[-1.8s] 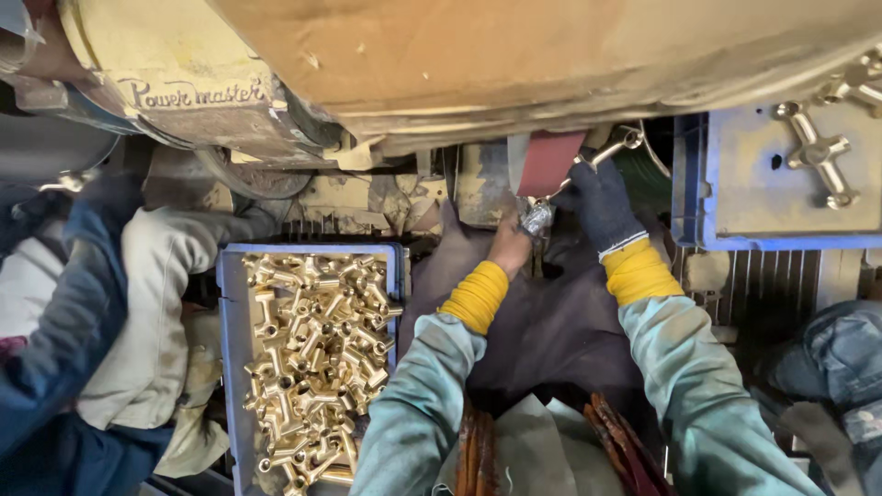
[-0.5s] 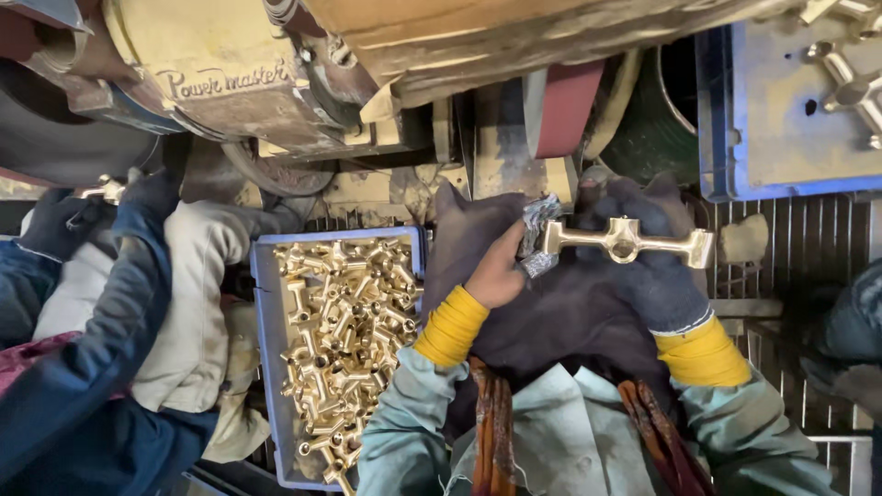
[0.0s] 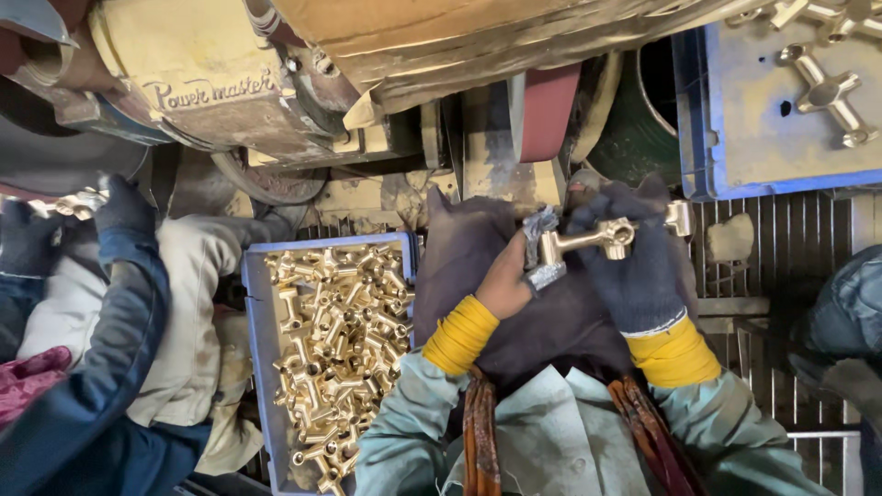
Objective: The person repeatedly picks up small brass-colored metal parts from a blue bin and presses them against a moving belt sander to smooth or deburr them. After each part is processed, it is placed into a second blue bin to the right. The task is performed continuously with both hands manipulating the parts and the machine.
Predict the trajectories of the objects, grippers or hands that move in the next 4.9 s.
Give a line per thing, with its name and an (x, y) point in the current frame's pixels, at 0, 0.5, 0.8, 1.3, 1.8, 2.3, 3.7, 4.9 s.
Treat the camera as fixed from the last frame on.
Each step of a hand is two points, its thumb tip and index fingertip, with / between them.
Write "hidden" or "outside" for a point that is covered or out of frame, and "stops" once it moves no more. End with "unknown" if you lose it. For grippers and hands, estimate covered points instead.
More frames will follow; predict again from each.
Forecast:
cross-shaped brass faucet body: (616, 236) (592, 144) (588, 142) (588, 165) (584, 177) (620, 236) (595, 147) (584, 175)
left hand: (555, 271)/(538, 220) (547, 195)/(546, 185) (547, 194)/(552, 199) (540, 189)/(543, 197) (534, 189)/(535, 187) (555, 284)/(540, 237) (548, 198)/(547, 180) (532, 194)/(535, 183)
right hand: (637, 202)/(617, 198) (585, 148)/(580, 134) (579, 135)/(565, 137) (556, 180)/(571, 154) (549, 192)/(568, 167) (628, 252)/(622, 202) (594, 142)/(583, 130) (551, 197)/(573, 165)

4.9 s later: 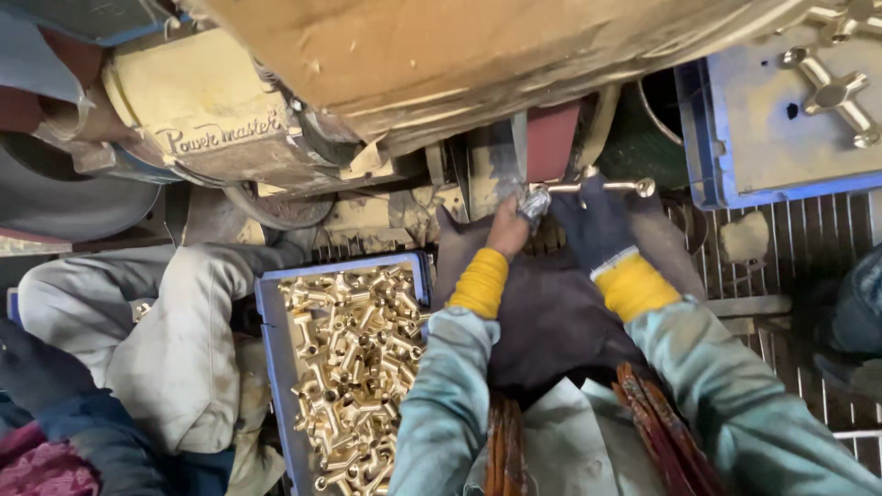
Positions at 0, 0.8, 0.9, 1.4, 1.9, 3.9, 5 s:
cross-shaped brass faucet body: (590, 186) (631, 254) (626, 248) (593, 153) (592, 172) hidden hidden
cross-shaped brass faucet body: (832, 95) (832, 95) (832, 95) (832, 95) (832, 95) hidden (548, 228)
left hand: (539, 206)/(541, 195) (568, 288)/(550, 237) (562, 277)/(548, 232) (552, 209)/(558, 202) (546, 206)/(549, 203) (340, 369)/(319, 351) (532, 205)/(537, 190)
right hand: (558, 211)/(578, 178) (659, 218)/(630, 210) (646, 222)/(623, 206) (585, 149)/(581, 146) (592, 164)/(585, 165) unknown

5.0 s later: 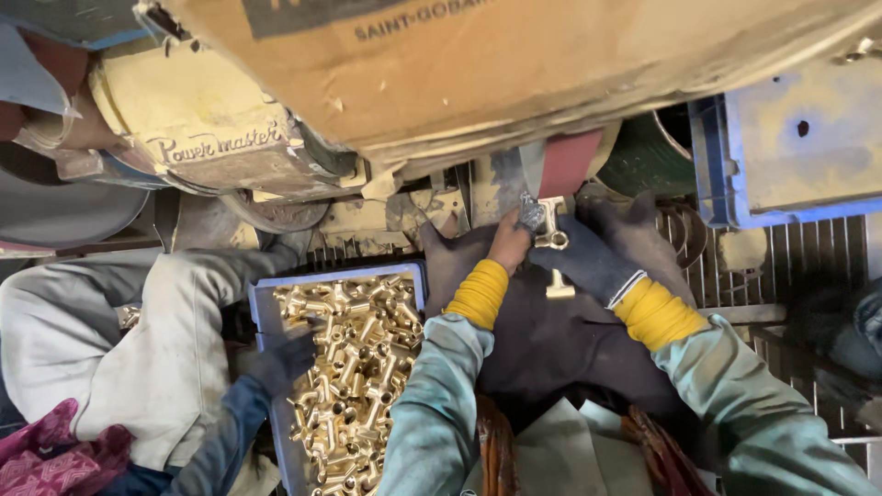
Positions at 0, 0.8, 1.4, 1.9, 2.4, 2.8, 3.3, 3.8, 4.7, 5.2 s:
cross-shaped brass faucet body: (554, 241) (552, 253) (550, 243) (610, 335) (563, 261) (553, 239) (556, 257) (543, 221) (612, 272) (579, 274)
left hand: (536, 215)/(542, 201) (536, 228)/(534, 209) (528, 216)/(530, 198) (560, 286)/(559, 258) (535, 235)/(543, 208) (531, 217)/(540, 201) (539, 223)/(540, 209) (521, 214)/(528, 200) (559, 294)/(543, 258) (554, 263)/(554, 227)
right hand: (535, 255)/(529, 231) (531, 272)/(530, 242) (534, 255)/(529, 236) (587, 332)/(576, 283) (542, 278)/(554, 231) (536, 253)/(533, 228) (538, 270)/(547, 236) (530, 237)/(525, 215) (591, 291)/(621, 253) (551, 283)/(552, 252)

